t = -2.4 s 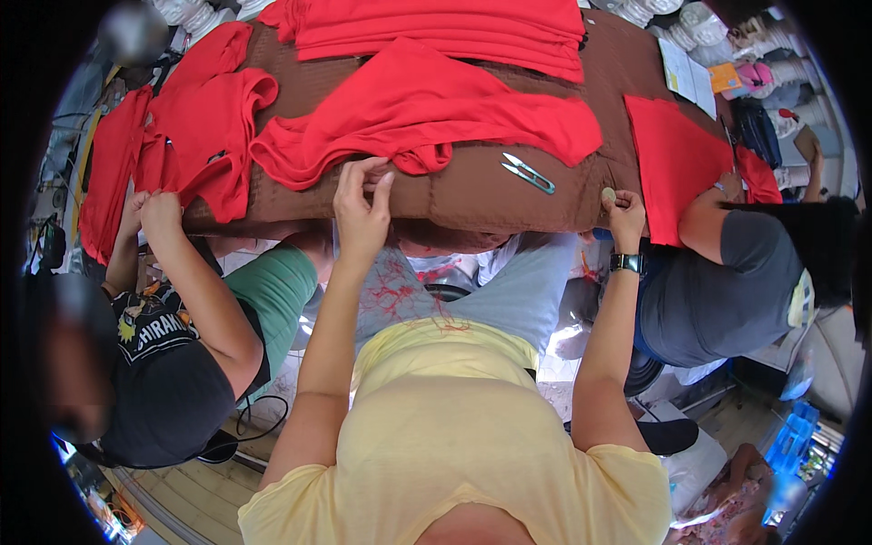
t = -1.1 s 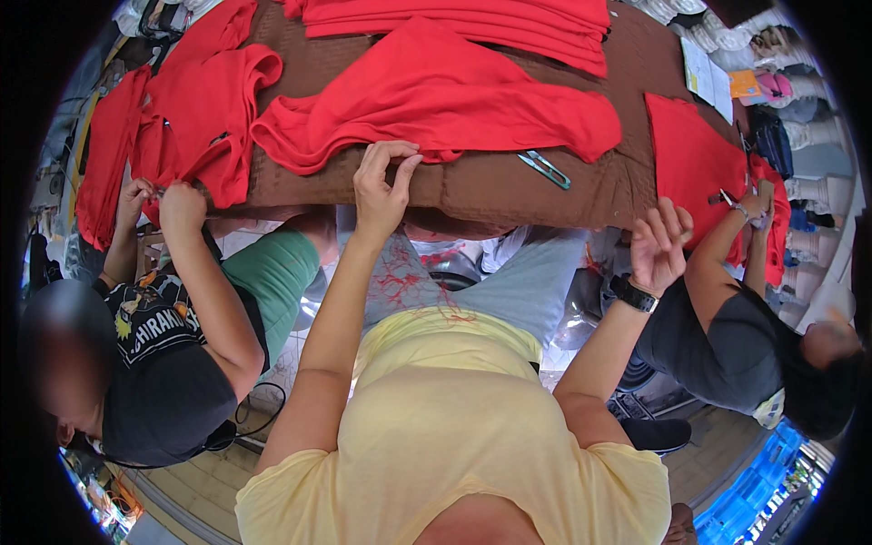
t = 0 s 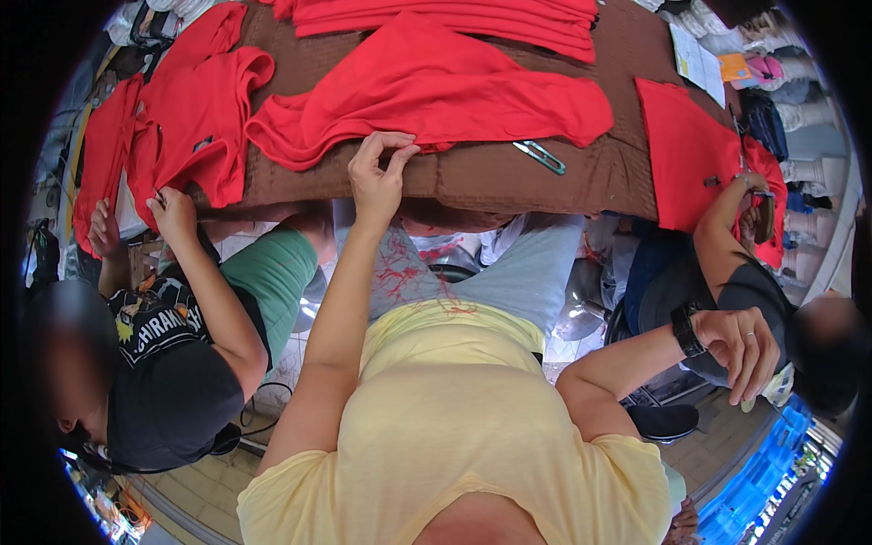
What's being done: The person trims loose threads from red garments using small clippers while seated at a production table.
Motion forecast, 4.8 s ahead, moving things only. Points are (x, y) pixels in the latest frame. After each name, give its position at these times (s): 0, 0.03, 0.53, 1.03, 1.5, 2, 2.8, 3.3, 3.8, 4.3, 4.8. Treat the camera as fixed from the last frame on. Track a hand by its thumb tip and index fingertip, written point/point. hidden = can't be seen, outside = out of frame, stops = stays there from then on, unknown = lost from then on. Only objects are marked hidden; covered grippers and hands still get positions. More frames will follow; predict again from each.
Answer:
small thread clippers: (540, 155) (540, 155) (540, 155) (540, 155) (540, 155) (540, 155) (538, 157) (432, 174) (425, 175) (426, 166) (447, 146)
small round coin: (747, 403) (747, 403) (746, 409) (748, 415) (745, 422) hidden hidden hidden hidden hidden hidden
left hand: (414, 144)/(406, 144) (412, 146)/(405, 146) (421, 147)/(413, 140) (407, 146)/(403, 143) (419, 154)/(410, 141) (421, 151)/(413, 140) (403, 149)/(405, 149) (402, 155)/(405, 153) (405, 159)/(407, 158) (401, 167)/(394, 167) (404, 156)/(398, 154)
right hand: (756, 395)/(755, 391) (756, 393)/(755, 389) (751, 402)/(752, 398) (745, 417)/(754, 407) (746, 414)/(753, 409) (735, 428)/(743, 425) (532, 163)/(542, 158) (436, 168)/(422, 188) (428, 158)/(423, 192) (428, 153)/(432, 188) (441, 152)/(445, 133)

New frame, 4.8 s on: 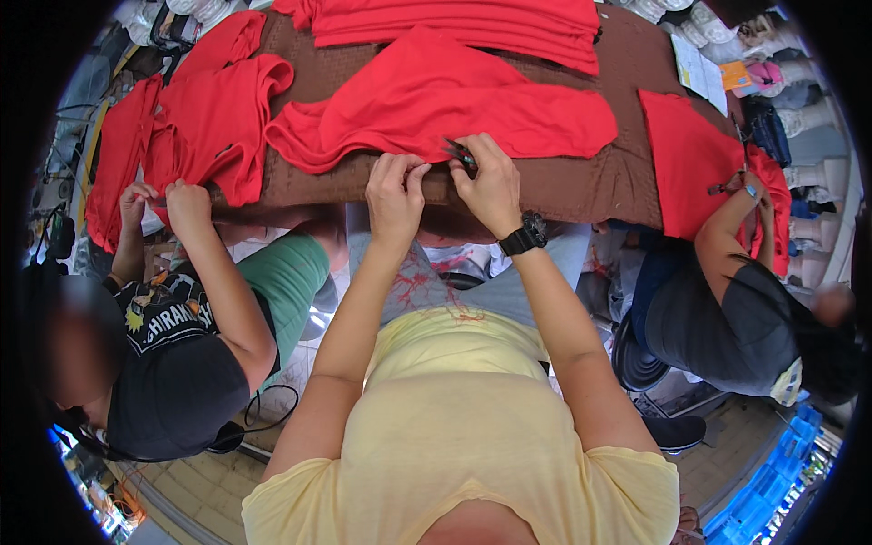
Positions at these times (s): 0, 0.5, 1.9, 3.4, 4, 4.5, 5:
small thread clippers: (463, 157) (471, 164) (451, 197) (472, 155) (471, 156) (460, 166) (462, 157)
left hand: (422, 166)/(416, 164) (422, 183)/(416, 182) (416, 193)/(413, 193) (413, 172)/(392, 167) (421, 157)/(414, 145) (416, 156)/(413, 159) (425, 174)/(412, 146)
right hand: (457, 162)/(462, 144) (438, 167)/(451, 166) (443, 194)/(436, 205) (437, 149)/(440, 162) (448, 153)/(446, 142) (444, 160)/(450, 163) (448, 151)/(456, 161)

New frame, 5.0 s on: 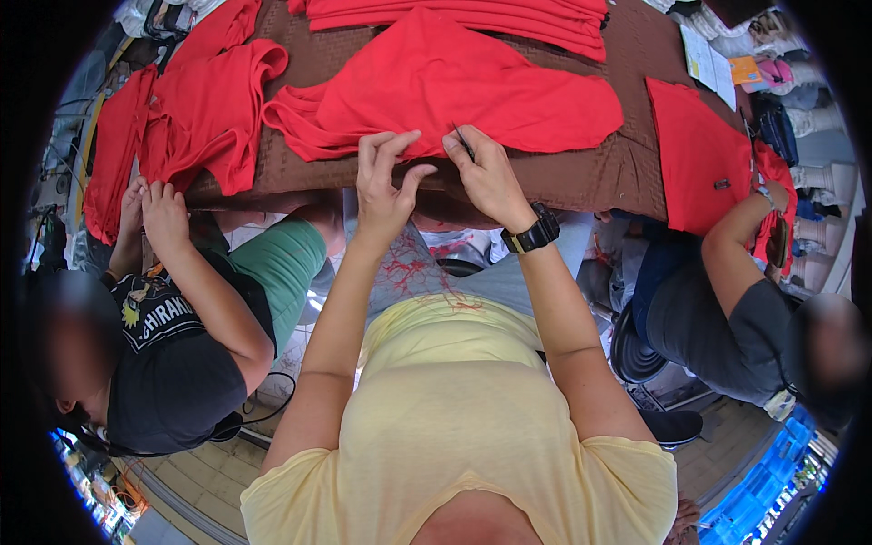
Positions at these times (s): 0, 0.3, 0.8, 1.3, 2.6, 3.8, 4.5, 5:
small thread clippers: (465, 144) (471, 140) (433, 172) (446, 181) (483, 162) (485, 163) (429, 186) (467, 174)
left hand: (425, 162)/(412, 133) (416, 153)/(416, 150) (414, 157)/(412, 157) (412, 159)/(407, 150) (416, 157)/(414, 150) (417, 164)/(416, 164) (411, 165)/(409, 169) (415, 177)/(394, 163)
right hand: (450, 138)/(458, 149) (454, 137)/(460, 146) (435, 160)/(431, 195) (444, 153)/(437, 190) (445, 154)/(461, 143) (446, 158)/(460, 151) (428, 166)/(424, 197) (444, 166)/(448, 172)

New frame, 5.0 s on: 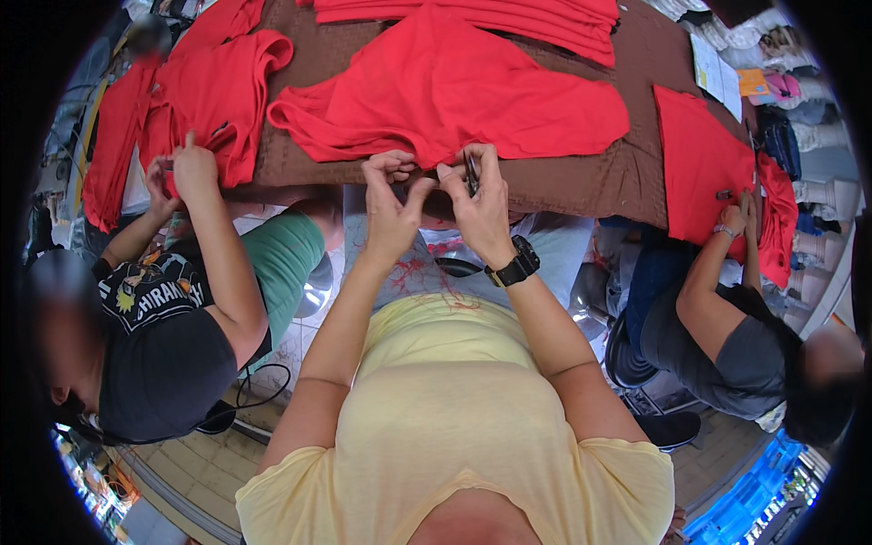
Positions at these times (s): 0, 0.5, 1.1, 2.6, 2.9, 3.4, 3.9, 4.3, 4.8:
small thread clippers: (471, 173) (472, 166) (445, 198) (470, 169) (474, 155) (471, 175) (449, 178) (482, 164) (480, 158)
left hand: (419, 174)/(399, 159) (423, 166)/(419, 163) (422, 171)/(424, 173) (431, 171)/(422, 159) (426, 155)/(425, 152) (425, 145)/(429, 148) (434, 155)/(433, 161) (435, 155)/(428, 145) (431, 148)/(433, 153)
right hand: (449, 164)/(453, 170) (446, 158)/(448, 159) (449, 177)/(439, 211) (446, 162)/(451, 161) (451, 147)/(461, 156) (473, 148)/(463, 175) (452, 152)/(448, 193) (456, 153)/(465, 155) (452, 153)/(461, 152)

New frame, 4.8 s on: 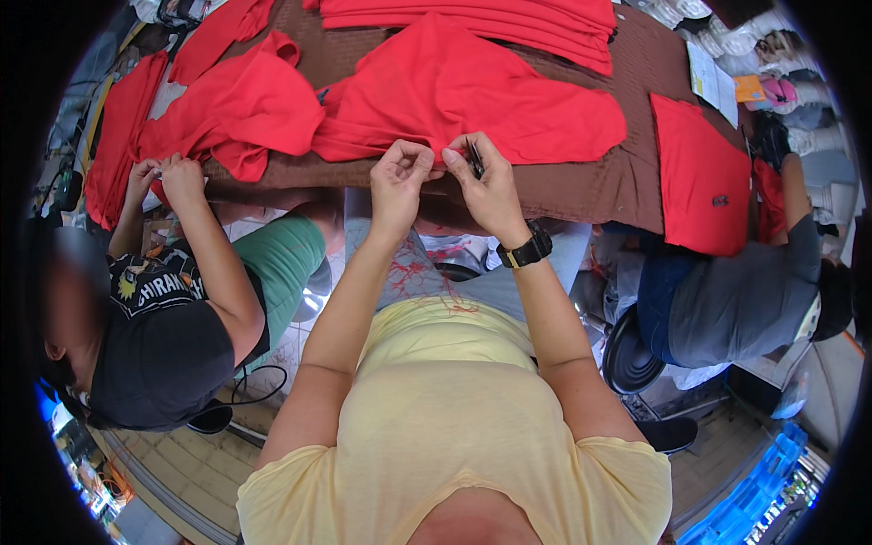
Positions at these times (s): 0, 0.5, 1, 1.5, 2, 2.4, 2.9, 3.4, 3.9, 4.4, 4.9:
red T-shirt: (447, 98) (450, 97) (448, 97) (448, 96) (452, 95) (464, 87) (472, 92) (469, 94) (471, 94) (470, 105) (468, 101)
small thread clippers: (476, 159) (481, 155) (447, 178) (454, 173) (495, 166) (607, 123) (523, 147) (513, 182) (499, 157) (530, 148) (525, 153)
left hand: (428, 149)/(430, 154) (431, 149)/(433, 151) (431, 153)/(432, 156) (438, 166)/(435, 167) (431, 149)/(422, 136) (436, 116)/(437, 74) (445, 105)/(446, 71) (453, 125)/(428, 79) (431, 108)/(416, 64) (450, 101)/(442, 90) (480, 132)/(478, 130)
right hand: (448, 154)/(457, 154) (453, 148)/(461, 151) (451, 162)/(445, 192) (459, 154)/(453, 186) (486, 161)/(496, 153) (588, 100)/(596, 99) (490, 144)/(498, 136) (467, 180)/(490, 178) (473, 154)/(487, 134) (509, 136)/(494, 140) (515, 139)/(503, 145)

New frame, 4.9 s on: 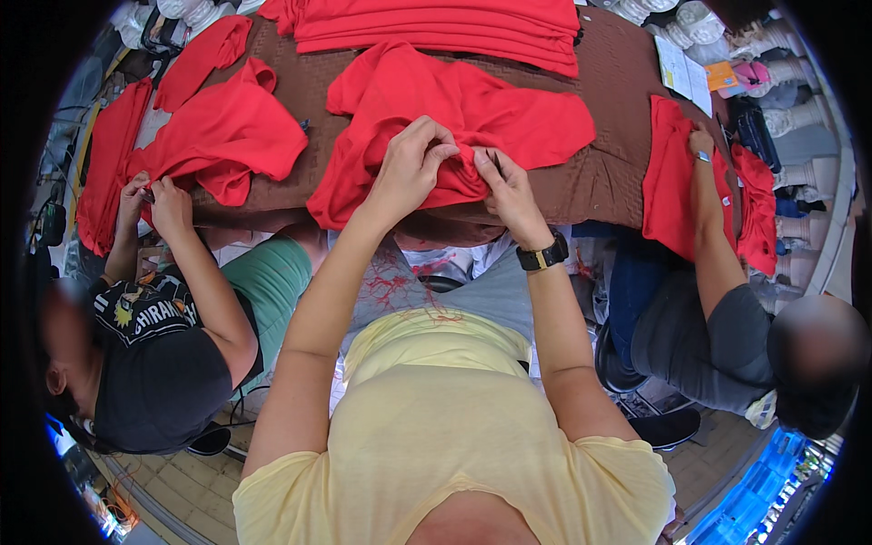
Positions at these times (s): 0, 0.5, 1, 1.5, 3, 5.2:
red T-shirt: (436, 117) (435, 114) (429, 116) (433, 120) (425, 107) (500, 69)
small thread clippers: (495, 163) (484, 158) (481, 156) (506, 144) (462, 127) outside
left hand: (448, 147)/(446, 145) (448, 143)/(444, 145) (445, 149)/(444, 147) (419, 150)/(418, 148) (342, 113)/(359, 77) (379, 53)/(408, 61)
right hand: (484, 151)/(473, 158) (474, 160)/(482, 150) (474, 158)/(479, 147) (485, 152)/(500, 138) (431, 132)/(444, 114) outside

